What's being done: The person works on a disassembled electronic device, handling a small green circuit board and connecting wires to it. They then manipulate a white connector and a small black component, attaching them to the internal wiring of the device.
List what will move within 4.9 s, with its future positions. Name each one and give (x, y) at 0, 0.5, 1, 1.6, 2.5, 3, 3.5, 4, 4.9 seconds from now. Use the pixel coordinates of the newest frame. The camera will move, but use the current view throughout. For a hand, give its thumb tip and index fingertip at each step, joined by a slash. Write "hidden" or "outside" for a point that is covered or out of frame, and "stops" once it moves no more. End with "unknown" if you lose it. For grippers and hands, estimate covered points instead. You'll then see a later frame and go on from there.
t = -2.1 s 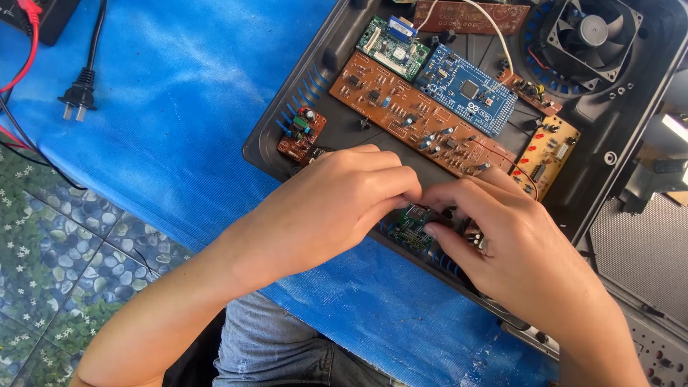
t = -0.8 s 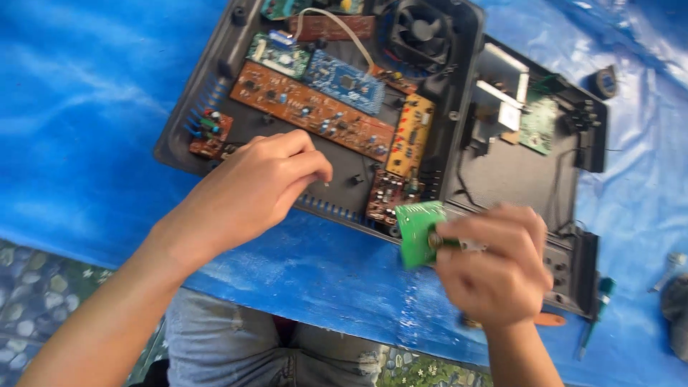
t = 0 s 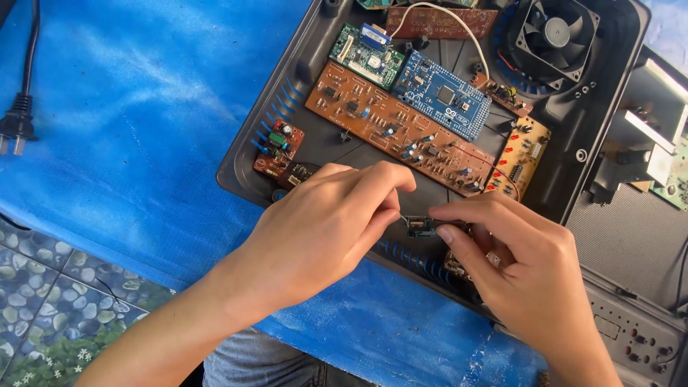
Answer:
small green circuit board with USB port: (424, 227) (430, 236) (431, 240) (426, 234) (440, 230) (428, 237) (436, 235) (421, 237) (435, 233)
left hand: (390, 218)/(403, 193) (388, 220)/(413, 207) (384, 217)/(411, 209) (391, 229)/(422, 207) (390, 222)/(422, 197) (391, 226)/(426, 190) (382, 222)/(430, 186) (385, 223)/(429, 188) (387, 223)/(423, 200)
right hand: (442, 231)/(432, 220) (447, 235)/(425, 221) (448, 235)/(422, 221) (436, 225)/(423, 213) (450, 219)/(433, 203) (431, 222)/(423, 214) (441, 224)/(436, 211) (426, 222)/(432, 214) (440, 222)/(430, 203)

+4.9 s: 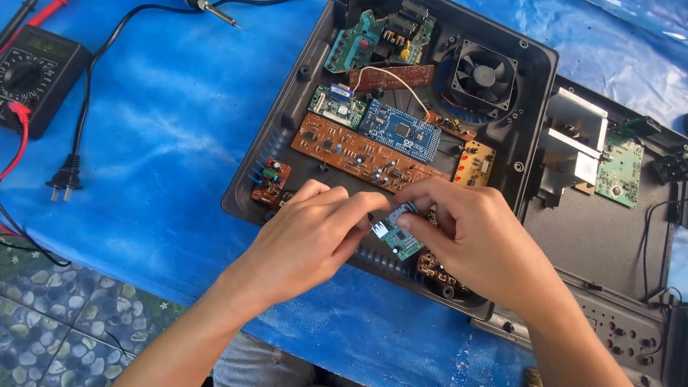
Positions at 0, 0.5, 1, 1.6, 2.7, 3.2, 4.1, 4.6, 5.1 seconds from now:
small green circuit board with USB port: (399, 233) (394, 240) (398, 242) (400, 240) (406, 240) (412, 247) (427, 248) (439, 247) (461, 229)
left hand: (360, 230)/(385, 207) (367, 229)/(372, 224) (369, 231)/(366, 229) (375, 227)/(384, 229) (376, 245)/(380, 249) (389, 248)/(396, 257) (32, 211)/(44, 215) outside outside
right hand: (401, 223)/(393, 210) (392, 231)/(386, 218) (400, 228)/(390, 214) (411, 229)/(400, 209) (432, 224)/(424, 224) (438, 237)/(430, 230) (447, 247)/(431, 228) (459, 241)/(445, 223) (475, 220)/(467, 199)

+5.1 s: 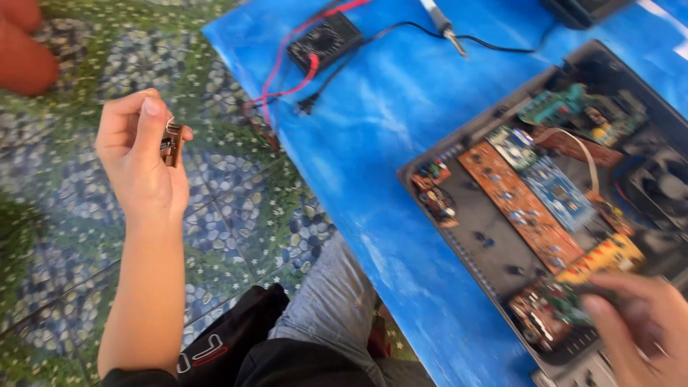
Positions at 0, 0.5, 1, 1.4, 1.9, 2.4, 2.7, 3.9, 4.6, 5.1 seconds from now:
small green circuit board with USB port: (570, 300) (602, 305) (561, 309) (581, 339) (584, 349) (588, 357) (586, 360) (687, 364) outside outside
small brown and black component with white wire: (171, 143) (124, 155) (535, 284) hidden hidden hidden hidden outside (635, 179) outside
left hand: (152, 102)/(157, 99) (88, 126)/(98, 123) (505, 251)/(534, 262) (598, 317)/(604, 315) (600, 360)/(596, 343) (597, 367)/(600, 353) (587, 371)/(594, 360) outside (551, 148)/(554, 144) outside
right hand: (590, 299)/(592, 279) (595, 284)/(597, 262) (599, 316)/(602, 294) (610, 346)/(620, 326) (610, 356)/(622, 334) (612, 365)/(627, 342) (615, 368)/(625, 344) outside outside outside

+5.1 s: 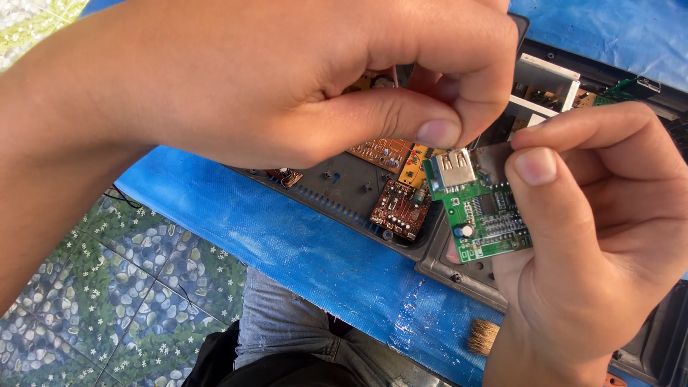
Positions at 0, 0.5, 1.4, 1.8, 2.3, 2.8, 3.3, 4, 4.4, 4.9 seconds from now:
small green circuit board with USB port: (478, 202) (459, 171) (337, 160) (338, 159) (322, 172) (305, 186) (298, 215) (308, 212) (311, 209) (306, 215)
small brown and black component with white wire: (391, 68) (348, 84) (304, 170) (303, 181) (259, 191) (217, 192) (164, 195) (161, 209) (177, 212) (187, 211)
left hand: (440, 114)/(446, 102) (414, 122)/(427, 109) (304, 185)/(297, 138) (315, 197)/(307, 168) (236, 169)/(249, 162) (164, 186)/(200, 229) (217, 183)/(200, 213) (217, 224)/(206, 230) (236, 238)/(224, 222) (230, 206)/(217, 220)
right hand: (528, 146)/(533, 148) (498, 138)/(508, 98) (348, 144)/(354, 132) (358, 147)/(371, 132) (345, 162)/(360, 147) (325, 176)/(339, 157) (317, 211)/(335, 186) (326, 204)/(341, 181) (327, 196)/(337, 178) (317, 205)/(328, 187)

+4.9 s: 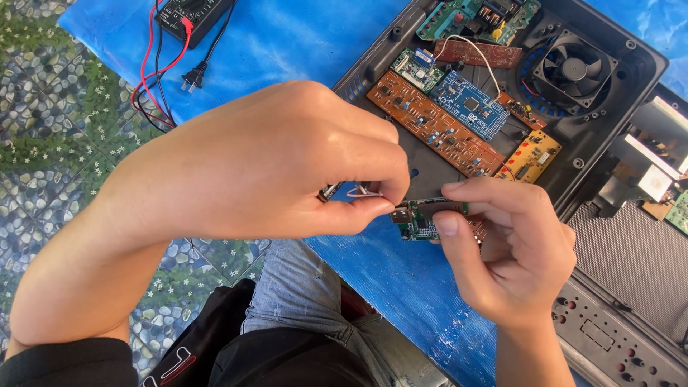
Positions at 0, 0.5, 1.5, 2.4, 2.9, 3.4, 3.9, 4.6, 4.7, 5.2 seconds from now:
small green circuit board with USB port: (426, 218) (428, 189) (421, 198) (415, 192) (413, 191) (412, 190) (411, 188) (412, 193) stops
small brown and black component with white wire: (334, 190) (359, 139) hidden (392, 170) (392, 169) (391, 169) (396, 158) (396, 165) (396, 167) hidden
left hand: (383, 197)/(367, 209) (405, 179)/(396, 184) (411, 162)/(416, 172) (409, 158)/(431, 141) (400, 155)/(435, 140) (415, 156)/(414, 128) (395, 168)/(420, 141) (397, 177)/(405, 162) (400, 177)/(403, 161) (407, 163)/(416, 162)
right hand: (446, 211)/(461, 195) (452, 178)/(459, 163) (428, 191)/(436, 182) (427, 180)/(425, 172) (414, 182)/(417, 168) (417, 183)/(418, 175) (416, 183)/(418, 174) (419, 190)/(421, 177) stops

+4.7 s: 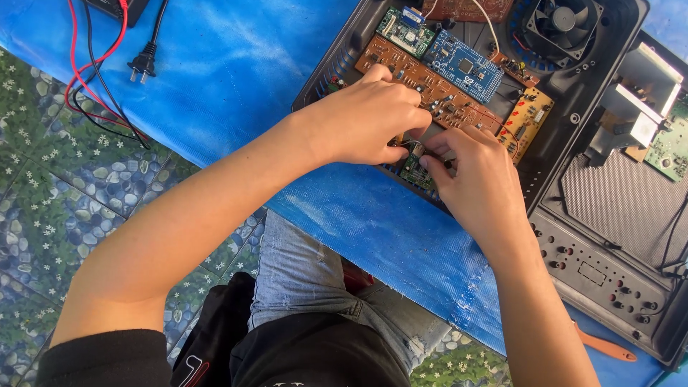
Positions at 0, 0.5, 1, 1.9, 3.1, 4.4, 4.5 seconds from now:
small brown and black component with white wire: (398, 142) hidden hidden (396, 154) (391, 156) hidden hidden
left hand: (403, 152)/(404, 135) (407, 136)/(416, 133) (407, 134)/(419, 134) (385, 139)/(417, 128) (390, 134)/(409, 130) (391, 131)/(416, 131) (386, 131)/(413, 137)
right hand: (427, 163)/(427, 152) (426, 165)/(426, 153) (426, 164)/(428, 152) (428, 163)/(425, 147) (410, 154)/(406, 155) (413, 148)/(428, 160) (415, 150)/(428, 161)

